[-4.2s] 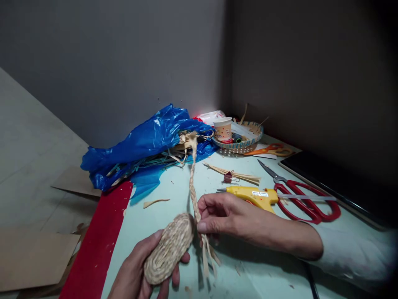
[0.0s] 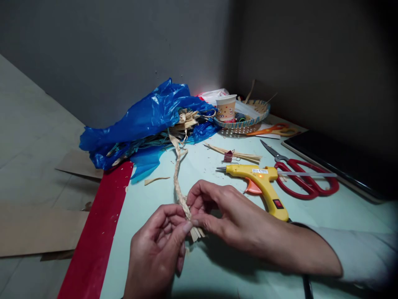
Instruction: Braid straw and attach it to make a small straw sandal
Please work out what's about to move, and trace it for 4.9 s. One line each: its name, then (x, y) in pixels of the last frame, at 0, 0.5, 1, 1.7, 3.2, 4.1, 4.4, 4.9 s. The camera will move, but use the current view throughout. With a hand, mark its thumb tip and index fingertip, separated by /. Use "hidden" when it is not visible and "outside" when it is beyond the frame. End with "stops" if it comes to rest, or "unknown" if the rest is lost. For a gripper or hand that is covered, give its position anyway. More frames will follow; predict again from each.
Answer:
oval woven straw sole: (176, 214) (176, 214) (176, 214) (176, 214) (176, 214) (176, 214) (175, 222) (179, 225)
braided straw strand: (177, 181) (178, 179) (179, 175) (183, 180) (189, 181) (183, 178) (183, 174) (182, 169)
left hand: (193, 215)/(185, 216) (192, 217)/(185, 222) (192, 220)/(191, 218) (191, 222)/(179, 223) (178, 236)/(191, 222) (170, 230)/(179, 217) (160, 217)/(165, 216) (169, 226)/(167, 231)
right hand: (192, 215)/(189, 214) (199, 223)/(195, 227) (204, 233)/(196, 233) (190, 223)/(194, 229) (190, 212)/(190, 220) (190, 205)/(190, 210) (190, 195)/(193, 201) (193, 184)/(195, 190)

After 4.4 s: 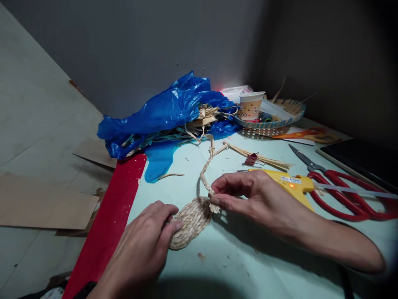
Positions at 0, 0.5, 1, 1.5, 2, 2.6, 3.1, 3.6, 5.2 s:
oval woven straw sole: (189, 223) (195, 228) (211, 238) (211, 240) (210, 244) (209, 246) (209, 245) (209, 250) hidden
braided straw strand: (203, 173) (205, 168) (200, 173) (199, 180) (198, 181) (198, 181) (198, 183) (199, 183) (206, 184)
left hand: (174, 215)/(178, 215) (185, 227)/(181, 232) (201, 224)/(194, 230) (203, 223)/(200, 226) (205, 225)/(202, 228) (216, 229)/(206, 233) (212, 227)/(200, 237) (213, 231)/(199, 240) unknown
right hand: (212, 197)/(214, 205) (217, 186)/(218, 193) (212, 202)/(220, 209) (206, 216)/(213, 224) (205, 218)/(208, 223) (207, 222)/(204, 224) (206, 209)/(202, 221) (214, 227)/(207, 232) (220, 239)/(219, 234)

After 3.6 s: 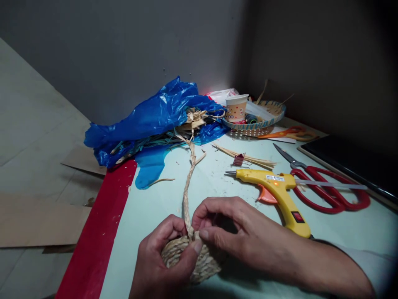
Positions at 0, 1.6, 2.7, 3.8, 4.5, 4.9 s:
oval woven straw sole: (193, 257) hidden (182, 247) hidden (112, 200) (138, 210)
braided straw strand: (187, 188) (193, 189) (191, 184) (209, 186) (148, 209) (173, 253)
right hand: (202, 232)/(195, 238) (207, 244)/(206, 238) (192, 243)/(199, 242) (194, 216)/(203, 219) (139, 187)/(141, 206) outside

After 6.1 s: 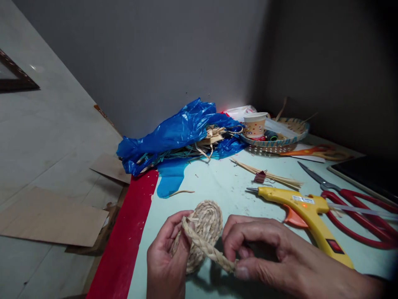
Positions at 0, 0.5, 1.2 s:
oval woven straw sole: (199, 235) (212, 250) (211, 248)
braided straw strand: (224, 262) (234, 236) (237, 234)
left hand: (196, 220)/(188, 213) (213, 237)/(197, 230) (217, 241)/(197, 221)
right hand: (228, 269)/(232, 272) (230, 254)/(237, 259) (226, 246)/(234, 252)

